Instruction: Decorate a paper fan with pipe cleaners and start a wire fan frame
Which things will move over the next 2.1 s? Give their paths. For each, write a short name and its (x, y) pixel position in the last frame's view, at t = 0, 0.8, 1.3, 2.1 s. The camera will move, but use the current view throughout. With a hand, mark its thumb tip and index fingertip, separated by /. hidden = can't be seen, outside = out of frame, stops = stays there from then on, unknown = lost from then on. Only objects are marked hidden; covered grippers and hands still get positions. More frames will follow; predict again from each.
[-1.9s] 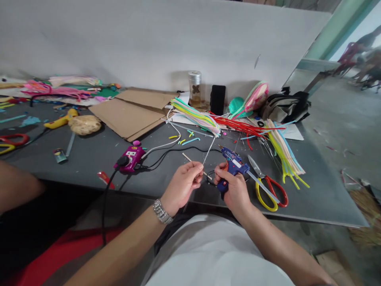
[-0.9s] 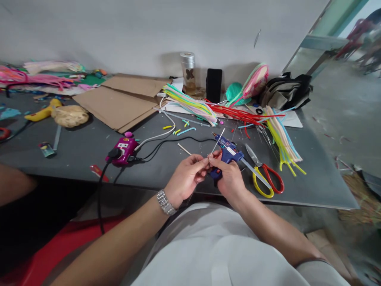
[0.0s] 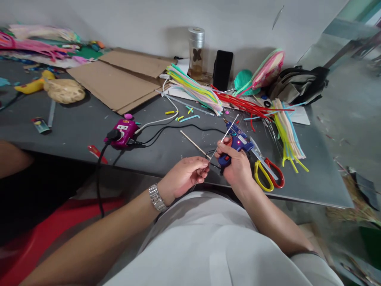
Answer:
blue hot glue gun: (238, 141) (250, 145) (303, 141) (320, 135)
thin silver wire: (224, 137) (217, 130) (247, 86) (258, 80)
left hand: (210, 165)/(206, 167) (215, 150)/(205, 155) (244, 89)/(240, 89) (248, 89)/(247, 90)
right hand: (218, 145)/(225, 141) (232, 146)/(235, 144) (287, 136)/(285, 138) (307, 131)/(301, 134)

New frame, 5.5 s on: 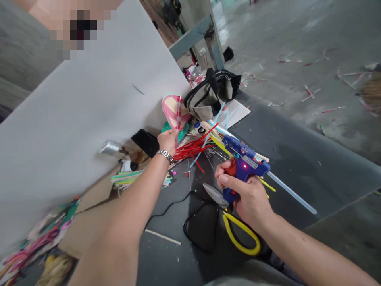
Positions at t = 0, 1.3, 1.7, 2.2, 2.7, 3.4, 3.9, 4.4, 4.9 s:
blue hot glue gun: (244, 161) (150, 268) (161, 263) outside (163, 285) outside (169, 276) (167, 278) (172, 269)
thin silver wire: hidden (118, 243) (87, 265) (90, 259) (91, 258) (96, 255) (104, 246) (108, 242) (107, 241)
right hand: (219, 175)/(223, 169) outside/(149, 259) outside/(162, 254) outside outside outside outside/(176, 284) outside/(175, 283) outside/(179, 277)

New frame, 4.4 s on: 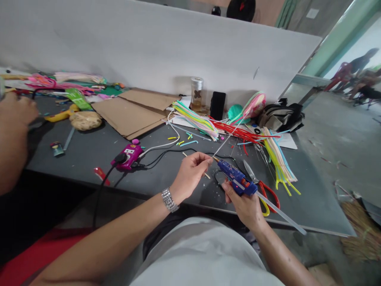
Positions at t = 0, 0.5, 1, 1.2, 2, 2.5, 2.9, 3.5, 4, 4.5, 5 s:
blue hot glue gun: (238, 178) (238, 178) (238, 178) (238, 178) (238, 177) (240, 176) (239, 176) (239, 175) (239, 173) (242, 173) (291, 169)
thin silver wire: (229, 136) (229, 135) (229, 135) (229, 135) (228, 134) (229, 133) (227, 135) (224, 135) (219, 137) (219, 138) (223, 137)
right hand: (223, 181)/(225, 187) (223, 182)/(225, 187) (222, 182)/(225, 189) (222, 181)/(226, 189) (223, 181)/(228, 194) (225, 180)/(227, 191) (225, 180)/(228, 189) (224, 179)/(226, 186) (224, 179)/(226, 184) (225, 178)/(227, 180) (261, 173)/(260, 171)

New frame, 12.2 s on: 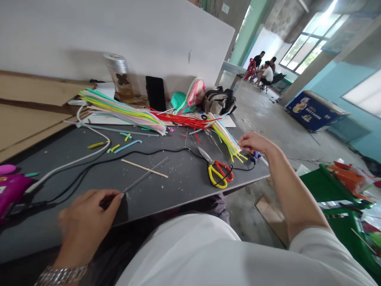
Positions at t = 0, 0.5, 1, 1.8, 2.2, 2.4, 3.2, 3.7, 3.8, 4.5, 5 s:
thin silver wire: (146, 174) (147, 174) hidden hidden hidden hidden hidden hidden hidden (158, 166) (158, 166)
thin silver wire: hidden (226, 158) (195, 156) (199, 153) (199, 152) (199, 152) (202, 151) (201, 146) (203, 144) (212, 104) (220, 100)
left hand: (117, 190)/(118, 196) (120, 194)/(118, 197) (164, 164)/(165, 164) (205, 141)/(203, 137) (205, 141)/(203, 141) (207, 142)/(204, 142) (207, 140)/(206, 142) (201, 124)/(196, 127) (200, 116)/(194, 118) (214, 95)/(208, 93) (203, 81)/(203, 80)
right hand: (235, 146)/(239, 146) (228, 164)/(230, 162) (193, 175)/(194, 175) (193, 177)/(195, 176) (192, 178)/(193, 178) (192, 178)/(192, 178) (196, 173)/(195, 172) (195, 139)/(197, 139) (194, 131)/(198, 131) (212, 108)/(213, 109) (224, 110)/(223, 109)

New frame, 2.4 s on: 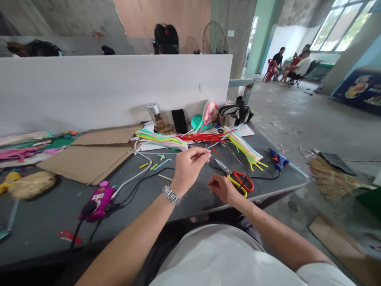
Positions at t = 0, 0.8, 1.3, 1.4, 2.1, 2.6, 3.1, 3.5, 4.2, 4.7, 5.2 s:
thin silver wire: (211, 164) (213, 162) (207, 159) (209, 156) (221, 120) (229, 114) (228, 112) (211, 105) (195, 94) stops
pink and cream hand fan: (210, 113) (210, 113) (210, 113) (210, 113) (210, 113) (210, 113) (209, 114) (195, 108) stops
left hand: (211, 154)/(210, 155) (211, 153)/(211, 155) (204, 141)/(202, 143) (203, 135)/(200, 137) (220, 113)/(215, 112) (214, 101)/(214, 100) (214, 104)/(214, 104) (193, 97)/(195, 96) (186, 98)/(190, 95) stops
right hand: (211, 188)/(211, 188) (212, 183)/(212, 182) (200, 153)/(204, 153) (200, 147)/(205, 147) (221, 124)/(222, 124) (234, 122)/(233, 121) (233, 118)/(232, 119) (215, 107)/(213, 108) (206, 91)/(203, 95) stops

